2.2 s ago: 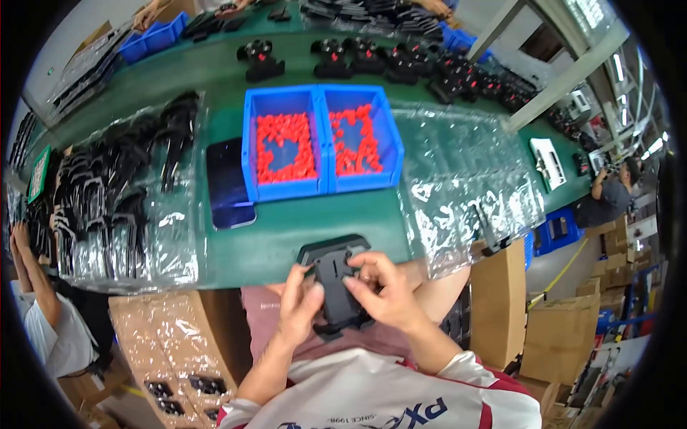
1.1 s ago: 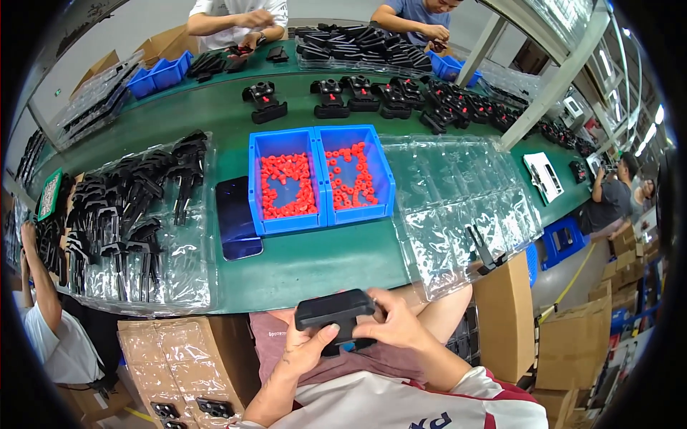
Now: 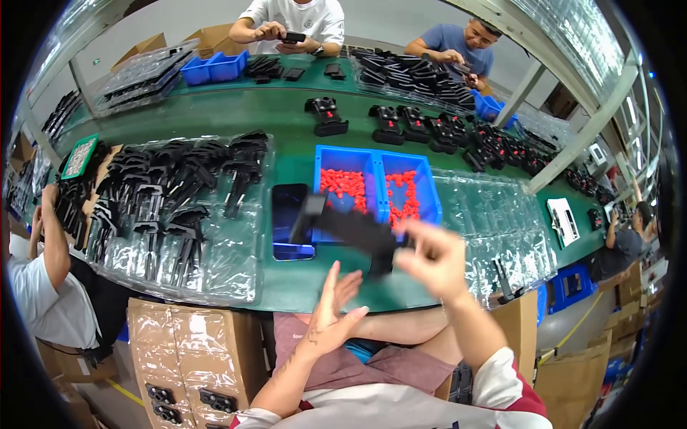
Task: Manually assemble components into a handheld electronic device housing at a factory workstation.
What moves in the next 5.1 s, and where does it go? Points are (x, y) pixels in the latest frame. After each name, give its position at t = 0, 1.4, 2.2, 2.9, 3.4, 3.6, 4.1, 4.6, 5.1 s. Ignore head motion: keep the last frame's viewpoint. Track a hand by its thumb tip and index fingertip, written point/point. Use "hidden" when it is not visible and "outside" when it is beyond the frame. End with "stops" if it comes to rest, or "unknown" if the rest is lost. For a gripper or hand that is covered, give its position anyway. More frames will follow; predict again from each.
assembled black phone holder: (346, 228) hidden (374, 129) stops
black holder base housing: (218, 400) (218, 400) (242, 395) (267, 388) (336, 315) (368, 293) (350, 268) (348, 275) (348, 276)
small red plastic button: hidden hidden hidden hidden (369, 228) (370, 273) (347, 250) (347, 257) (346, 257)
left hand: (360, 309)/(340, 269) (290, 333)/(286, 324) (230, 393)/(221, 391) (244, 382)/(247, 371) (306, 313)/(314, 288) (354, 296)/(357, 267) (341, 267)/(346, 242) stops
right hand: (395, 261)/(398, 230) (348, 181)/(340, 177) (335, 187)/(332, 186) (328, 186)/(327, 185) (371, 236)/(372, 227) (378, 279)/(379, 264) (398, 198)/(397, 188) (400, 203)/(398, 201) (356, 281)/(350, 273)

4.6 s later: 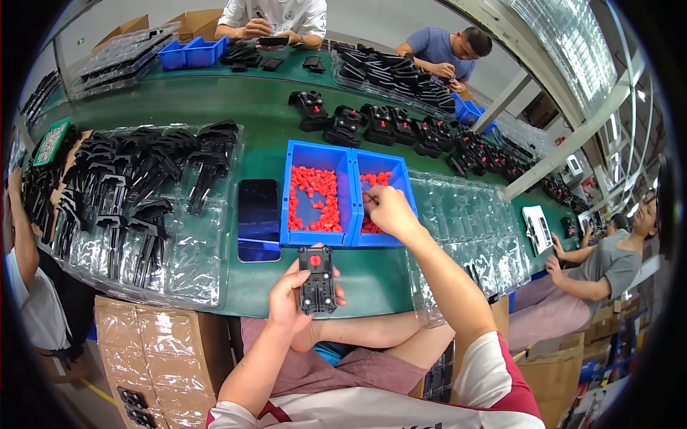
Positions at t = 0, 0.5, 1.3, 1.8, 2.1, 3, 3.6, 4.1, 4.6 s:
black holder base housing: (316, 280) (315, 279) (302, 279) (305, 284) (337, 291) (324, 281) (322, 288) (325, 284) (327, 286)
small red plastic button: (315, 261) (313, 261) (314, 257) hidden hidden hidden hidden (300, 262) (303, 264)
small red plastic gear: hidden hidden (317, 277) (322, 290) (324, 296) hidden hidden (310, 285) (311, 286)
long black T-shaped clamp arm: (207, 175) (207, 175) (204, 171) (295, 235) (329, 264) (303, 258) (300, 260) (302, 253) (307, 254)
thin black hand tool: hidden hidden hidden hidden hidden (391, 308) (383, 313) (376, 317) (372, 317)
left hand: (306, 277)/(321, 246) (307, 274)/(317, 245) (314, 269)/(326, 244) (297, 263)/(319, 245) (318, 279)/(334, 266) (306, 271)/(304, 252) (305, 275)/(304, 260) stops
right hand: (371, 205)/(370, 202) (324, 287)/(318, 278) (229, 167)/(238, 160) (327, 225)/(312, 209) (357, 259)/(347, 239) (391, 297)/(343, 301) (356, 307)/(342, 315) (362, 306)/(347, 315) (358, 311)/(344, 318)

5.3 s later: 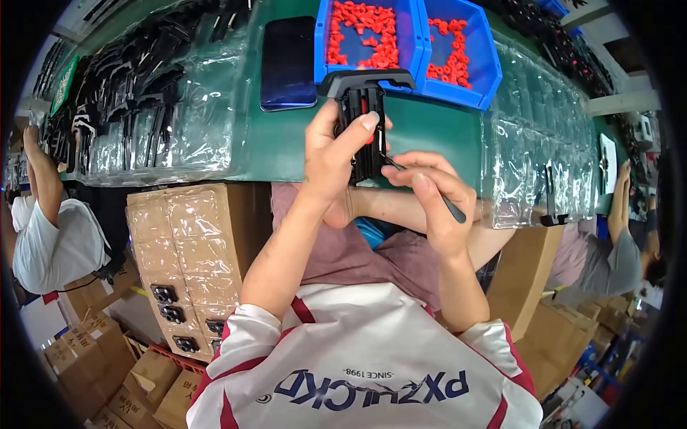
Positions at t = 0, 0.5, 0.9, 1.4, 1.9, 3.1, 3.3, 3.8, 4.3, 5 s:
black holder base housing: (363, 134) (361, 133) (368, 139) (366, 134) (357, 139) (381, 121) (380, 120) (378, 160) (382, 166) (381, 147)
small red plastic button: (364, 105) (365, 105) (366, 104) (367, 104) (355, 107) (375, 96) (372, 97) (375, 117) (378, 140) (377, 120)
small red plastic gear: (369, 139) (369, 139) (369, 139) (368, 138) (358, 138) (382, 123) (381, 121) (382, 144) (382, 168) (384, 152)
long black T-shaped clamp arm: (364, 91) (355, 89) (370, 93) (367, 86) (355, 89) (373, 79) (370, 80) (374, 117) (378, 123) (376, 101)
black lower clamp arm: (551, 204) (551, 204) (551, 204) (551, 204) (551, 204) (562, 196) (543, 193) (380, 208) (381, 217) (376, 214)
thin black hand tool: (432, 190) (424, 212) (435, 198) (422, 193) (413, 207) hidden hidden (420, 217) (419, 228) (432, 239)
left hand: (368, 117)/(367, 103) (366, 119)/(364, 106) (375, 119)/(374, 107) (370, 116)/(376, 107) (353, 114)/(365, 101) (386, 146)/(376, 93) (381, 145)/(368, 92) (381, 172)/(377, 124) (394, 184)/(381, 136) (386, 173)/(370, 118)
right hand: (416, 178)/(397, 176) (406, 201)/(394, 193) (415, 189)/(398, 186) (399, 183)/(378, 192) (377, 200)/(361, 199) (565, 212)/(563, 213) (549, 202)/(553, 200) (386, 226)/(394, 209) (392, 242)/(404, 222) (387, 234)/(399, 216)

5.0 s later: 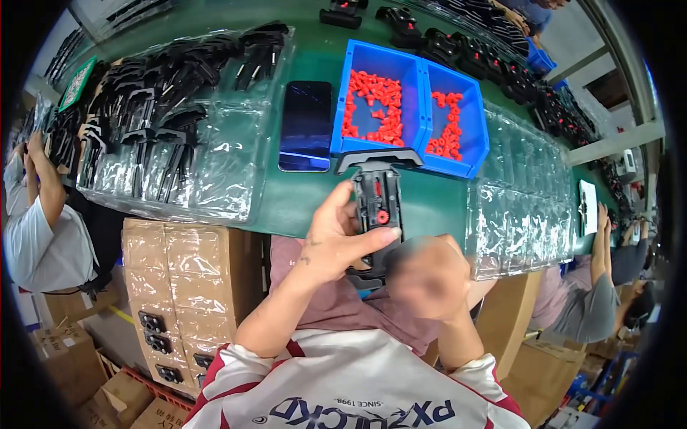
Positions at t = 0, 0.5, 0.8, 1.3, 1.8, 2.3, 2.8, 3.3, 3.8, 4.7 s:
black holder base housing: (380, 212) (398, 234) (420, 234) (414, 240) (406, 232) (383, 204) (384, 205) (386, 202) (388, 230) (390, 266)
small red plastic button: (378, 189) (401, 204) (425, 209) (418, 220) (409, 208) hidden hidden hidden hidden hidden
small red plastic gear: (382, 217) (400, 233) (422, 235) (415, 241) (408, 233) (383, 204) (382, 204) (383, 198) (387, 235) hidden
long black T-shaped clamp arm: (378, 172) (403, 192) (429, 198) (421, 211) (409, 197) (390, 163) (393, 162) (389, 159) (391, 195) (393, 227)
black lower clamp arm: (376, 270) (401, 283) (425, 276) (420, 275) (413, 272) (381, 250) (376, 250) (386, 245) (395, 278) (384, 309)
black rectangular cover plate: hidden hidden hidden hidden hidden hidden hidden (440, 335) (525, 302) (390, 272)
thin black hand tool: (420, 289) (427, 294) hidden hidden hidden hidden hidden hidden (540, 311) hidden
left hand: (383, 235)/(371, 186) (398, 226)/(397, 201) (421, 226)/(422, 205) (416, 235)/(422, 212) (410, 226)/(410, 203) (392, 193)/(391, 169) (392, 189)/(392, 169) (391, 187)/(391, 166) (387, 225)/(387, 199) (363, 252)/(369, 230)
right hand: (382, 285)/(393, 270) (399, 299)/(411, 285) (509, 311)/(511, 303) (444, 300)/(450, 304) (434, 304)/(445, 304) (411, 311)/(422, 300) (436, 327)/(444, 327) (443, 328)/(446, 331) (536, 301)/(541, 295) (406, 264)/(401, 238)

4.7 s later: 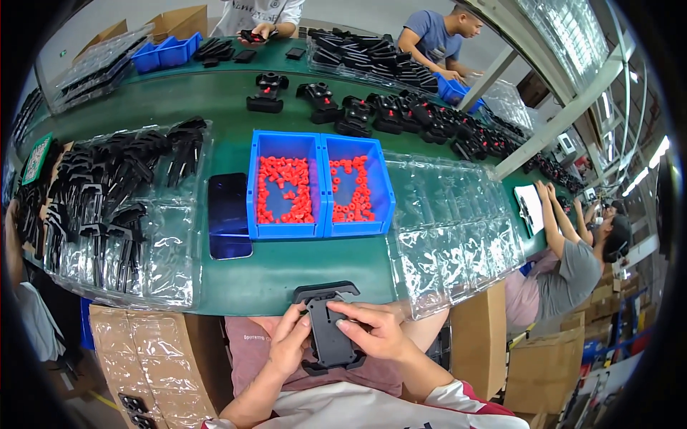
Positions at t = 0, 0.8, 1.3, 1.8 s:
black holder base housing: (330, 327) (335, 333) (317, 332) (316, 329)
long black T-shaped clamp arm: (326, 293) (333, 307) (313, 307) (318, 292)
black lower clamp arm: (334, 365) (339, 361) (326, 361) (317, 369)
black rectangular cover plate: (331, 332) (334, 338) (321, 337) (316, 331)
left hand: (303, 319)/(306, 299) (333, 340)/(322, 308) (319, 339)/(310, 307) (311, 334)/(311, 298)
right hand: (341, 323)/(330, 302) (338, 322)/(336, 311) (329, 327)/(330, 320) (317, 354)/(323, 352)

